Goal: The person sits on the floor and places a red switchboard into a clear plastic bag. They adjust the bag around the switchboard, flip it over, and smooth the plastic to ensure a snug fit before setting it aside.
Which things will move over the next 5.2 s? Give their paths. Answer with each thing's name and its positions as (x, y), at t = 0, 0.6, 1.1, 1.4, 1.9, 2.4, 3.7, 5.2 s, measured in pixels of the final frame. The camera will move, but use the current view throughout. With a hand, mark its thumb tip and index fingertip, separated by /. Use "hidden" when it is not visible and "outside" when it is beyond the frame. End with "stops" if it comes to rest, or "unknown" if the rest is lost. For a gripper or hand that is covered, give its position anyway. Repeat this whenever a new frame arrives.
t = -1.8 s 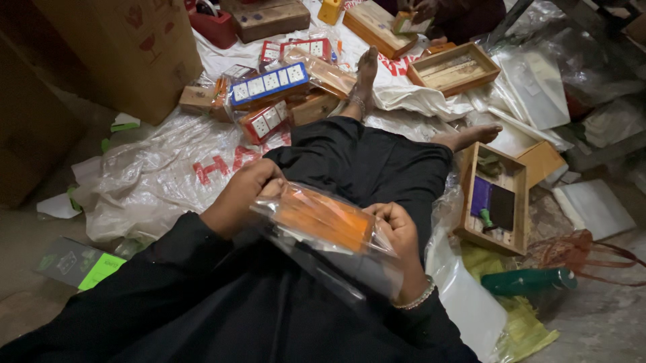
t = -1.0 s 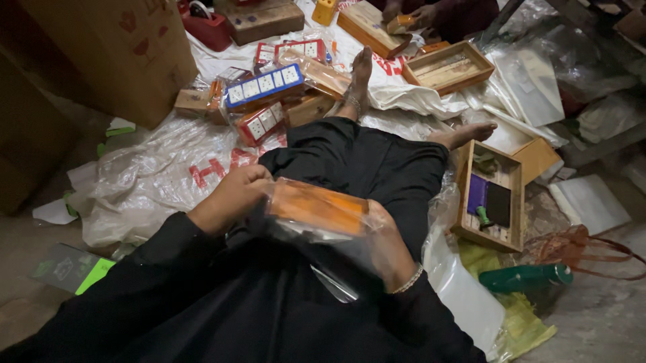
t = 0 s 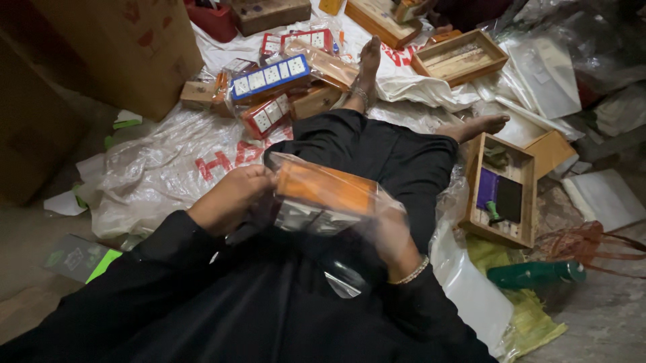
red switchboard with orange sides: (323, 199) (319, 194) (314, 200) (313, 200) (316, 195) (317, 219) (305, 231) (313, 232)
clear plastic bag: (325, 224) (318, 217) (302, 234) (303, 218) (307, 219) (310, 266) (301, 279) (318, 283)
left hand: (274, 180)/(276, 187) (267, 179)/(272, 185) (263, 181)/(271, 190) (267, 184)/(274, 184) (263, 185)/(267, 188) (264, 206)/(265, 206) (257, 216)/(254, 221) (266, 219)/(266, 222)
right hand: (366, 199)/(349, 192) (373, 203)/(357, 200) (364, 213)/(349, 202) (363, 209)/(352, 209) (360, 207)/(349, 193) (366, 224)/(351, 212) (355, 247)/(349, 247) (363, 241)/(364, 242)

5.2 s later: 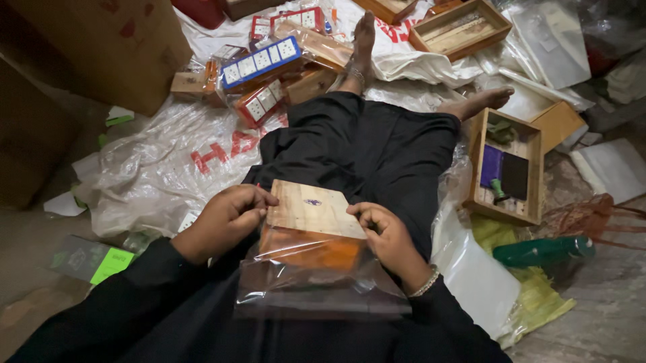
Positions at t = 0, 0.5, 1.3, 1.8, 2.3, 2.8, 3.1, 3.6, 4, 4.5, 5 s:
red switchboard with orange sides: (311, 222) (314, 218) (331, 168) (321, 182) (316, 188) (315, 184) (316, 183) (315, 183) (316, 194) (317, 186) (317, 177)
clear plastic bag: (318, 272) (321, 256) (335, 122) (313, 118) (314, 128) (303, 131) (308, 132) (309, 129) (307, 143) (308, 130) (319, 120)
left hand: (261, 211)/(261, 214) (268, 197)/(271, 198) (289, 147)/(298, 145) (286, 153)/(284, 142) (292, 152)/(289, 146) (285, 157)/(281, 152) (275, 157)/(279, 149) (278, 154)/(276, 153) (278, 168)/(278, 163) (280, 158)/(277, 154) (296, 142)/(297, 119)
right hand: (364, 228)/(364, 229) (363, 219)/(366, 221) (354, 179)/(362, 163) (351, 174)/(345, 169) (340, 177)/(332, 178) (356, 170)/(340, 172) (351, 173)/(351, 169) (349, 169)/(352, 170) (350, 182)/(355, 183) (354, 182)/(355, 182) (339, 166)/(340, 154)

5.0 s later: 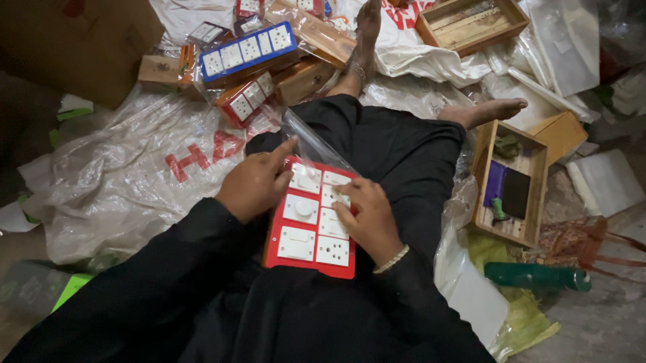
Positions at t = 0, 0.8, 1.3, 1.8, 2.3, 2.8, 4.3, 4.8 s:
red switchboard with orange sides: (312, 218) (308, 224) (307, 231) (308, 222) (311, 224) (311, 232) (312, 230) (312, 236)
clear plastic bag: (315, 149) (312, 146) (292, 170) (293, 163) (296, 164) (293, 174) (298, 170) (304, 171)
left hand: (288, 175)/(289, 147) (282, 194)/(279, 186) (273, 218)/(271, 210) (266, 195)/(268, 186) (272, 195)/(274, 179) (268, 218)/(267, 203) (266, 213)/(267, 206) (264, 225)/(265, 214)
right hand: (337, 204)/(339, 189) (318, 202)/(320, 199) (312, 222)/(316, 224) (317, 212)/(320, 212) (319, 214)/(324, 214) (318, 228)/(323, 226) (344, 223)/(348, 217) (345, 234)/(346, 230)

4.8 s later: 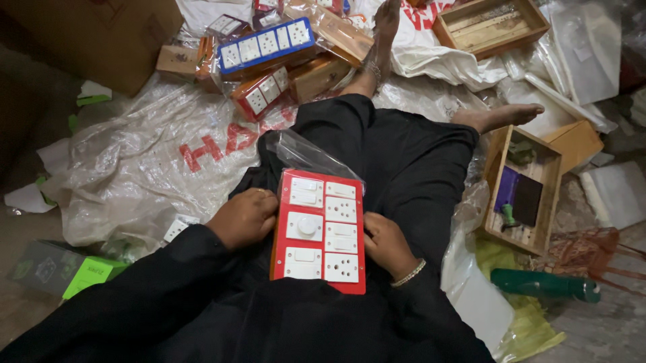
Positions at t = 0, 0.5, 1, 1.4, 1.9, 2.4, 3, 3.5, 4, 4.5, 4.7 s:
red switchboard with orange sides: (320, 231) (321, 214) (316, 220) (316, 230) (321, 212) (321, 213) (321, 210) (323, 229) (323, 225) (323, 215) (326, 213)
clear plastic bag: (315, 165) (321, 154) (315, 162) (314, 172) (323, 150) (327, 150) (327, 148) (325, 165) (327, 160) (330, 153) (332, 151)
left hand: (273, 218)/(274, 206) (285, 187)/(283, 177) (281, 198)/(277, 191) (280, 217)/(277, 209) (280, 190)/(283, 179) (287, 182)/(283, 178) (283, 179)/(284, 178) (276, 211)/(284, 202) (277, 211)/(280, 205) (294, 184)/(296, 171) (292, 182)/(298, 166)
right hand: (353, 231)/(354, 227) (359, 214)/(364, 212) (354, 217)/(358, 215) (355, 231)/(357, 228) (361, 217)/(364, 209) (358, 217)/(364, 210) (358, 214)/(363, 207) (358, 228)/(356, 217) (356, 230)/(355, 218) (366, 213)/(367, 211) (372, 200)/(373, 192)

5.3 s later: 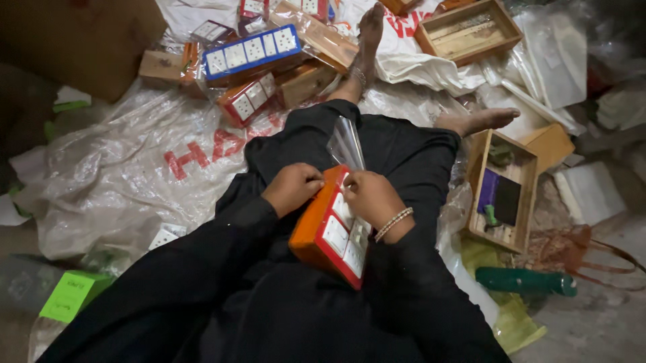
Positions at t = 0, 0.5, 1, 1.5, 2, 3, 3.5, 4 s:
red switchboard with orange sides: (331, 227) (334, 226) (337, 227) (342, 234) (343, 231) (343, 242) (337, 252) (333, 256)
clear plastic bag: (343, 153) (337, 150) (323, 155) (315, 164) (316, 165) (323, 178) (319, 192) (316, 197)
left hand: (321, 185)/(322, 179) (325, 183)/(324, 181) (330, 189)/(328, 185) (339, 198)/(337, 191) (343, 203)/(337, 198) (339, 224)/(346, 208) (327, 250)/(333, 234) (322, 264)/(328, 250)
right hand: (344, 190)/(347, 185) (349, 194)/(353, 190) (353, 202)/(355, 189) (359, 202)/(363, 199) (363, 205)/(364, 205) (361, 225)/(365, 219) (354, 247)/(354, 241) (351, 261)/(354, 255)

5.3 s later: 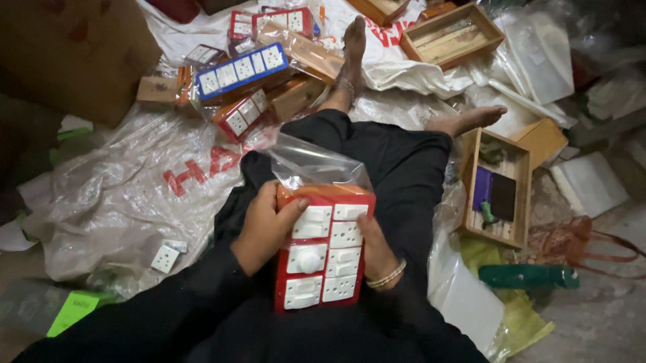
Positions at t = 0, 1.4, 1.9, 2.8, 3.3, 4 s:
red switchboard with orange sides: (321, 248) (346, 239) (345, 239) (347, 241) (345, 243) (336, 235)
clear plastic bag: (319, 182) (350, 188) (351, 183) (360, 191) (358, 183) (343, 185)
left hand: (304, 199)/(292, 187) (263, 167)/(289, 166) (275, 184)/(290, 168) (308, 209)/(307, 213) (302, 210)/(301, 214) (287, 222)/(291, 204)
right hand: (362, 209)/(335, 202) (402, 236)/(373, 212) (401, 237)/(373, 213) (421, 231)/(389, 207) (426, 224)/(385, 198) (400, 209)/(367, 190)

